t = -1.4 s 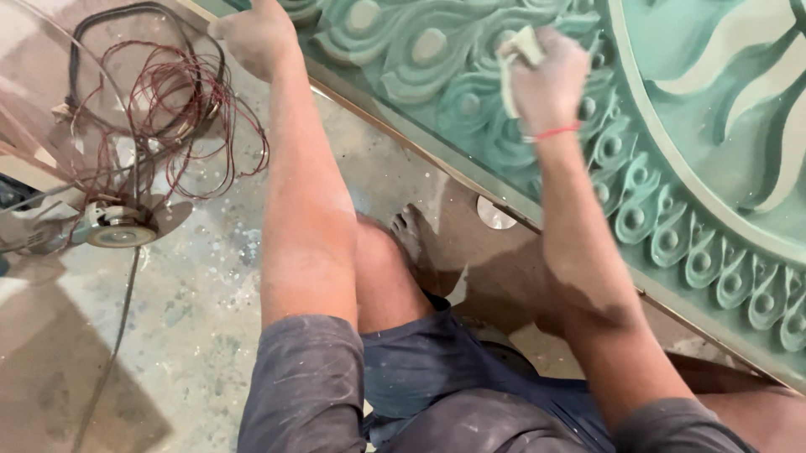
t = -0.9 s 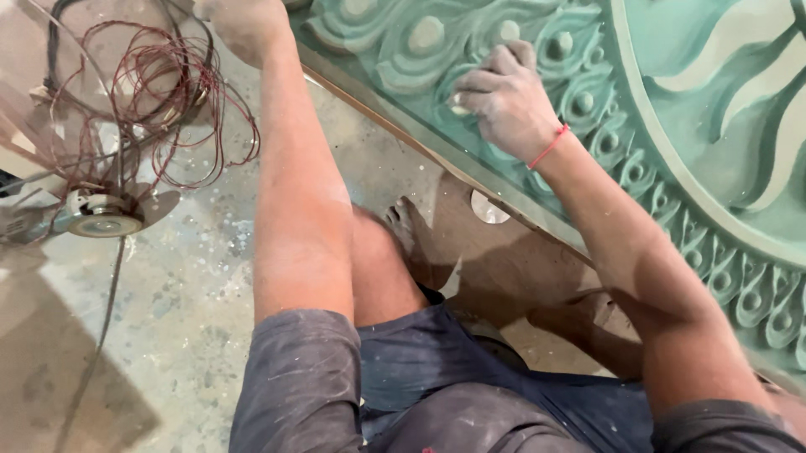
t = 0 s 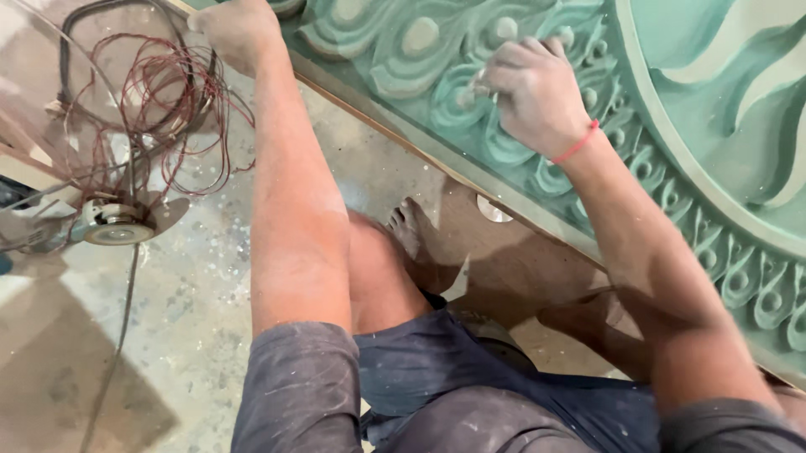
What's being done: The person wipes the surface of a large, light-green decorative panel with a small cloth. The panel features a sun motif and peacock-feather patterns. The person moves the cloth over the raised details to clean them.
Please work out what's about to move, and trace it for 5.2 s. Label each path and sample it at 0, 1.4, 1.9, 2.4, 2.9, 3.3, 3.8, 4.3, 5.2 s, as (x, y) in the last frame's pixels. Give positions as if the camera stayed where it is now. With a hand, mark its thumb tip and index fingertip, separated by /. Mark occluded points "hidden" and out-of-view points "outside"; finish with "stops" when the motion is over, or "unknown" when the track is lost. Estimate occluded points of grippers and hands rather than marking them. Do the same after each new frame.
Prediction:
small pale cloth: (476, 91) (485, 64) (470, 113) (507, 79) (471, 115) (467, 105) (470, 97) stops
left hand: outside/(205, 21) outside/(209, 22) outside/(210, 22) outside/(203, 23) outside/(207, 21) outside/(197, 22) outside/(210, 21) outside/(208, 18) outside/(224, 15)
right hand: (499, 90)/(485, 86) (484, 68)/(498, 51) (485, 106)/(471, 112) (518, 85)/(486, 85) (461, 125)/(456, 116) (475, 118)/(459, 111) (485, 102)/(467, 97) (510, 80)/(486, 77) (475, 99)/(471, 83)

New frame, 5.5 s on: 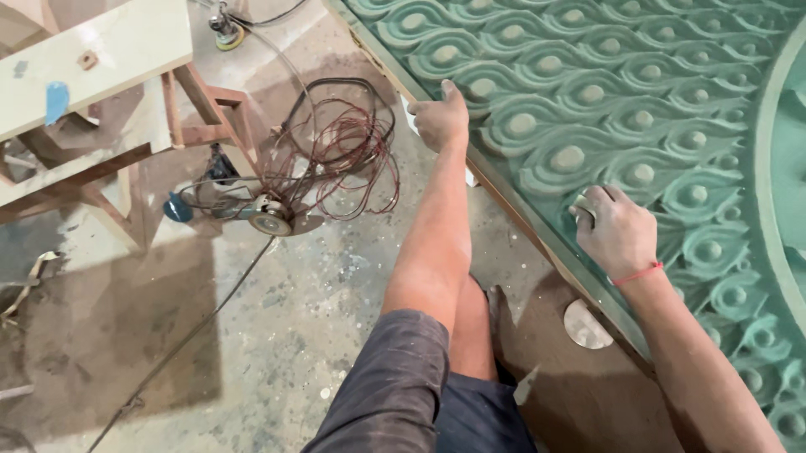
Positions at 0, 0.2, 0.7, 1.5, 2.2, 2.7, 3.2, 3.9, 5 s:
small pale cloth: (584, 205) (599, 217) (585, 208) (604, 219) (591, 215) (604, 223) (592, 209) (622, 223) (589, 214)
right hand: (585, 213)/(590, 206) (594, 223)/(598, 209) (592, 217)/(593, 210) (608, 224)/(608, 222) (592, 221)/(598, 216) (601, 225)/(606, 221) (590, 216)/(596, 208) (627, 225)/(627, 224) (584, 234)/(574, 222)

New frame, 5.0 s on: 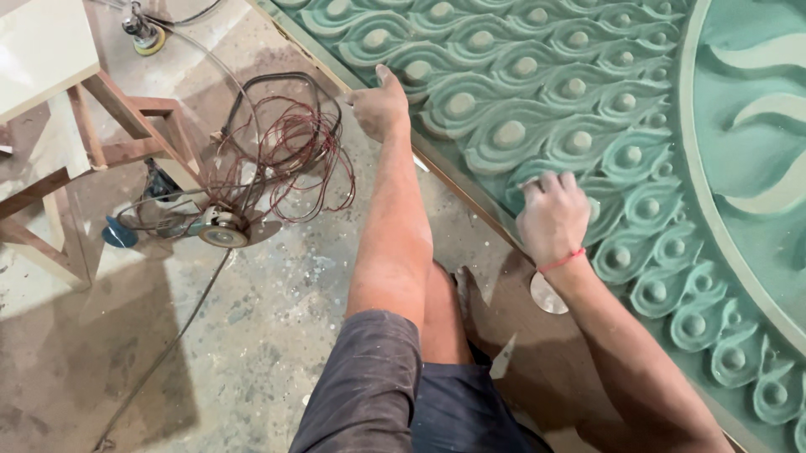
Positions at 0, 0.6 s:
small pale cloth: (531, 184) (596, 183)
right hand: (530, 203)/(519, 193) (596, 201)/(584, 192)

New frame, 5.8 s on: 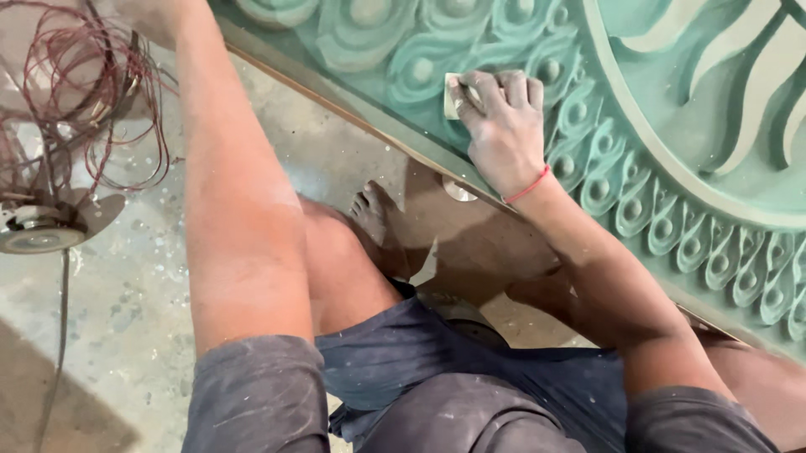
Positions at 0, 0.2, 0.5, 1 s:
small pale cloth: (460, 96) (487, 68) (517, 62) (482, 62)
right hand: (480, 98)/(466, 77) (485, 89)/(474, 70) (516, 89)/(505, 60) (520, 96)/(505, 64)

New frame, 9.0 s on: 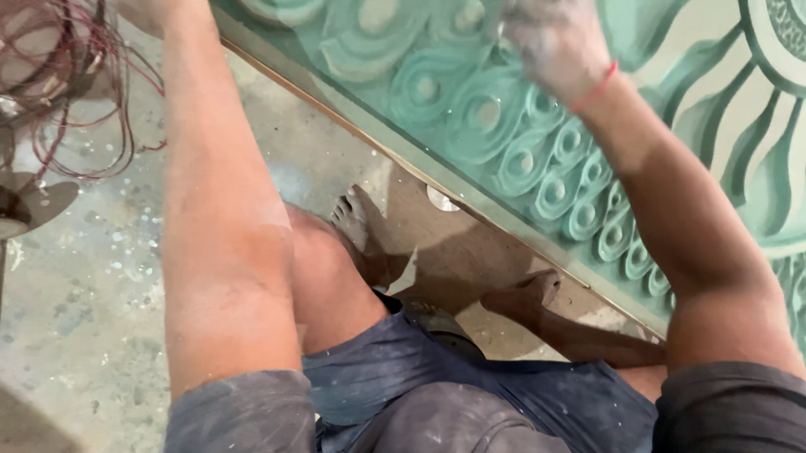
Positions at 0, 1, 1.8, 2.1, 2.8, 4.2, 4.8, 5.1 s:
small pale cloth: hidden hidden (463, 55) (480, 41) (520, 8) (455, 43) outside (460, 7)
right hand: (531, 39)/(513, 35) (501, 46)/(490, 43) (473, 66)/(462, 62) (466, 54)/(459, 55) (534, 22)/(516, 20) (469, 55)/(452, 57) (500, 1)/outside (445, 10)/outside

